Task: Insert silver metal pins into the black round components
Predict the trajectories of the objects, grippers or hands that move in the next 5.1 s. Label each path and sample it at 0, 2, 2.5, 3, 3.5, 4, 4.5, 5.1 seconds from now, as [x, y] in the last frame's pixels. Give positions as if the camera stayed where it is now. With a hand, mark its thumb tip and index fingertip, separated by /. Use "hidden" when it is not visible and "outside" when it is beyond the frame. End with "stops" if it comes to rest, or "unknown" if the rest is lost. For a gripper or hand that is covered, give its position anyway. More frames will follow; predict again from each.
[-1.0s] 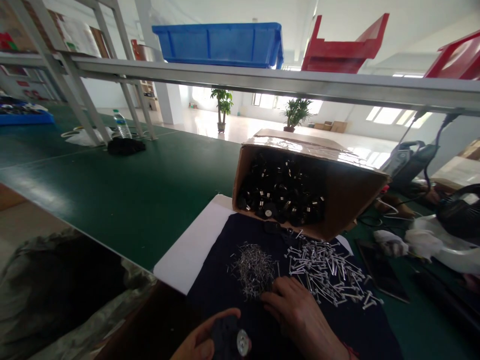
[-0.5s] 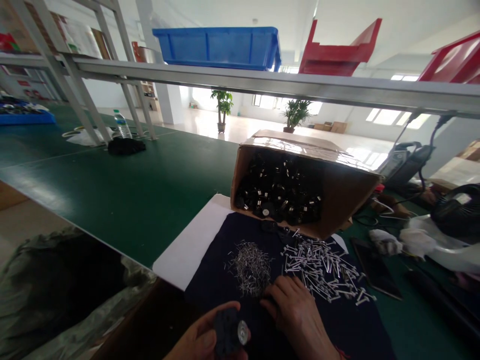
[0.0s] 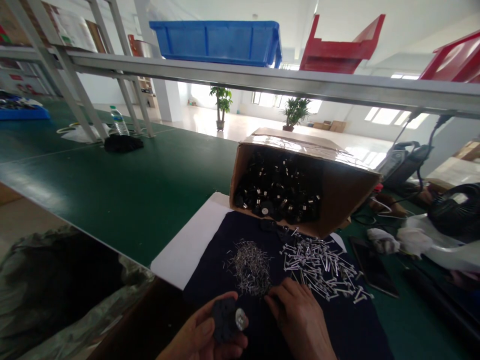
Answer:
black round component with silver cap: [228, 320] [276, 324] [277, 335] [276, 326] [276, 324] [271, 313] [279, 316] [274, 306]
thin metal tool with brown handle: hidden [307, 312] [299, 311] [310, 327] [321, 343] [325, 329] [328, 317] [312, 311]
silver metal pin: hidden hidden hidden hidden hidden hidden [294, 333] [284, 326]
left hand: [214, 317]/[233, 295] [269, 355]/[273, 297] outside/[279, 306] [269, 357]/[270, 298] [287, 350]/[282, 317] [289, 334]/[283, 325] [289, 331]/[288, 318] [290, 328]/[286, 316]
right hand: [272, 293]/[270, 298] [297, 333]/[288, 350] [294, 333]/[285, 351] unknown

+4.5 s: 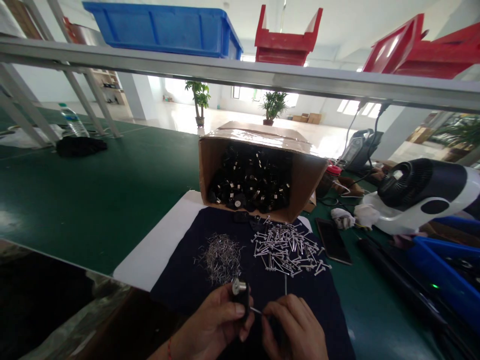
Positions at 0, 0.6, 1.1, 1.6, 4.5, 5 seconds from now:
black round component with silver cap: [240, 298] [238, 290] [247, 293] [251, 295] hidden hidden
thin metal tool with brown handle: [286, 291] [274, 288] [276, 301] [283, 300] hidden hidden
left hand: [247, 310]/[249, 299] [250, 307]/[249, 297] [250, 316]/[254, 301] [251, 319]/[256, 307] unknown
right hand: [273, 312]/[265, 317] [257, 305]/[252, 308] [289, 269]/[291, 306] [269, 281]/[289, 312] unknown

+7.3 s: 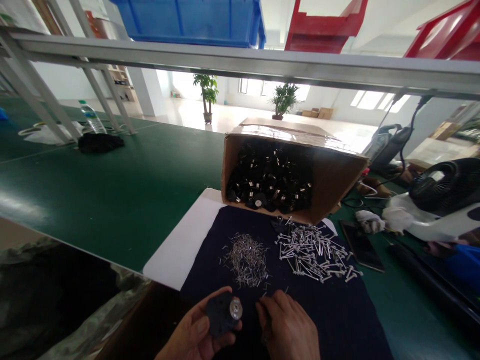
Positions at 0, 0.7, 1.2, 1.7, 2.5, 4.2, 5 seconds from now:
black round component with silver cap: [223, 314] [246, 323] [267, 341] [266, 341] [266, 343] [284, 331] [271, 307]
thin metal tool with brown handle: [286, 292] [286, 308] [292, 314] [287, 314] [291, 317] [322, 349] hidden
left hand: [210, 316]/[224, 293] [233, 318]/[249, 304] [260, 345]/[276, 324] [261, 347]/[273, 318] [267, 356]/[272, 319] outside/[292, 338] [286, 325]/[280, 311]
right hand: [264, 301]/[260, 307] [271, 332]/[264, 340] [282, 351]/outside [282, 339]/outside [285, 341]/[278, 359] outside/[292, 352] [313, 286]/[310, 287]

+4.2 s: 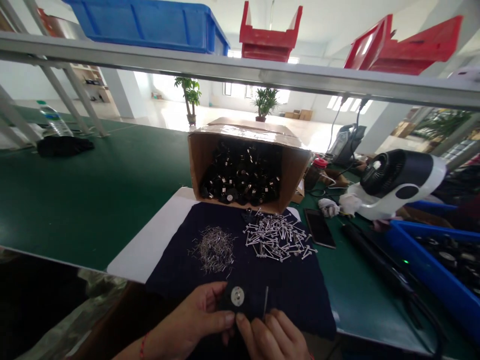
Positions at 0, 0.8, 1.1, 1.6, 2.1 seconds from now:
black round component with silver cap: [235, 300] [225, 282] [232, 284] [237, 280] [249, 278]
thin metal tool with brown handle: [265, 309] hidden hidden hidden [271, 280]
left hand: [243, 319]/[244, 306] [234, 293]/[234, 285] [239, 296]/[241, 283] [243, 293]/[244, 282] [250, 297]/[254, 286]
right hand: [255, 323]/[241, 316] [268, 263]/[266, 264] [257, 278]/[255, 280] [258, 287]/[255, 293] [261, 295]/[258, 305]

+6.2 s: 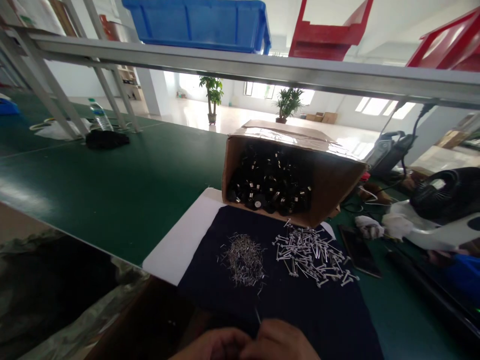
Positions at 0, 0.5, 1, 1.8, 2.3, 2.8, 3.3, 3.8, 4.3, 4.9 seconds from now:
black round component with silver cap: hidden [233, 303] [239, 306] [255, 324] [264, 316] [276, 315] [263, 303] [270, 294] [273, 294] [280, 298]
thin metal tool with brown handle: [259, 320] hidden hidden [278, 301] [296, 316] [315, 334] [312, 309] [310, 290] [297, 288] [311, 315]
silver metal pin: hidden hidden hidden hidden hidden hidden [284, 267] [285, 310] hidden hidden
right hand: [252, 345]/[249, 344] [264, 287]/[265, 296] [272, 292]/[269, 298] [270, 327]/[264, 343] unknown

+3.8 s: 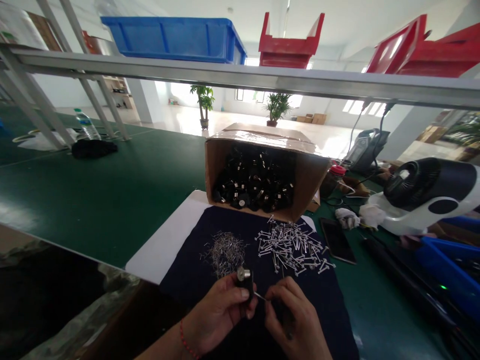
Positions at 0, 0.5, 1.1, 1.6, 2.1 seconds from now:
black round component with silver cap: [245, 283] [249, 283] [258, 288] [260, 290] [262, 295]
thin metal tool with brown handle: [283, 277] [275, 278] [282, 298] [286, 296] [285, 295]
left hand: [254, 296]/[253, 287] [256, 302]/[256, 293] [259, 309]/[261, 294] [261, 312]/[262, 296] [260, 312]/[263, 298]
right hand: [273, 300]/[267, 305] [266, 301]/[257, 303] [293, 265]/[298, 304] [284, 267]/[278, 302] [282, 265]/[284, 306]

